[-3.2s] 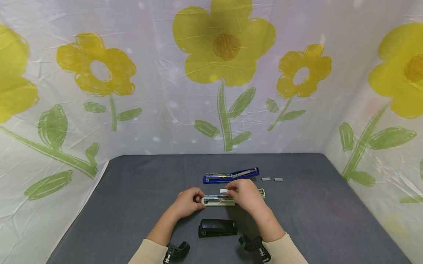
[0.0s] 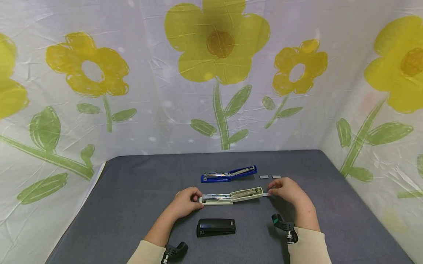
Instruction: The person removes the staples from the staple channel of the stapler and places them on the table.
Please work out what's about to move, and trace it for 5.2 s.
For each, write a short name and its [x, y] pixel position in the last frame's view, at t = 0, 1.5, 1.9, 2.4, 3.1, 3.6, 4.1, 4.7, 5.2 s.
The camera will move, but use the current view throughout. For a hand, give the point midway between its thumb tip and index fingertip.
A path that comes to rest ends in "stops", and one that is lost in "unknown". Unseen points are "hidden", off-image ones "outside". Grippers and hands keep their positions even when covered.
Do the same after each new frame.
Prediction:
silver staple strip: [206, 196] [206, 196] [206, 196] [206, 196] [206, 196] [206, 196] [207, 196] [212, 190] [228, 183]
right hand: [264, 190] [229, 184] [216, 193] [209, 199] [206, 195] [204, 194] [206, 193] [212, 189] [227, 184]

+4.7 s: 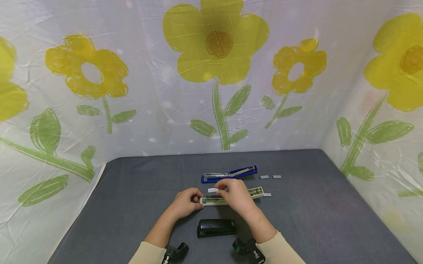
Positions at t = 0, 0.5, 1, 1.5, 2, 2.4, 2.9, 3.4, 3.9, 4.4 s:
silver staple strip: [212, 190] [228, 183] [244, 178] [265, 177] [278, 183] [279, 191] stops
black stapler: [216, 227] [216, 227] [216, 227] [216, 227] [216, 227] [216, 227] [216, 227] [216, 227] [216, 227] [206, 225]
left hand: [200, 201] [200, 202] [200, 202] [199, 202] [199, 202] [199, 202] [200, 202] [199, 197] [196, 225] [200, 230]
right hand: [212, 189] [227, 184] [244, 178] [263, 178] [277, 184] [279, 191] [278, 192] [271, 187] [235, 203] [198, 227]

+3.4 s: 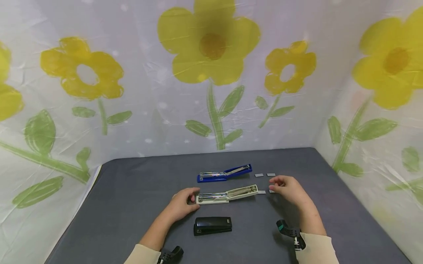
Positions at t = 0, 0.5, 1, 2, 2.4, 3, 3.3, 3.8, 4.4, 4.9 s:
black stapler: [212, 226] [212, 226] [203, 223] [215, 225] [217, 224] [223, 224] [226, 224] [226, 224] [225, 224] [220, 226]
left hand: [195, 196] [192, 223] [197, 228] stops
right hand: [266, 184] [231, 200] [194, 225] [207, 212] [221, 208] [242, 211] [249, 214] [252, 213] [236, 209] [217, 221]

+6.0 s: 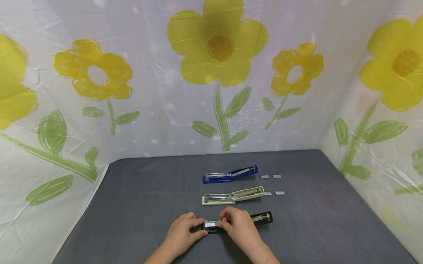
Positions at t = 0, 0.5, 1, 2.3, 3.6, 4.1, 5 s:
black stapler: [216, 227] [219, 228] [224, 228] [232, 225] stops
silver staple strip: [218, 222] [219, 222] [223, 220] [256, 209] [277, 221] stops
right hand: [215, 221] [217, 222] [222, 220] [254, 209] [274, 220] [274, 222] [266, 208]

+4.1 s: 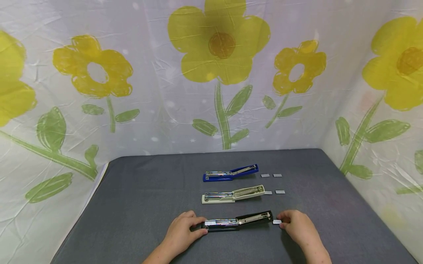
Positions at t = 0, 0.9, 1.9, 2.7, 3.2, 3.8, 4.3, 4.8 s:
black stapler: [233, 224] [233, 224] [227, 226] [217, 227] [255, 219] stops
right hand: [274, 221] [266, 207] [219, 214] [213, 224] [211, 226] [210, 226] [203, 221] [206, 221]

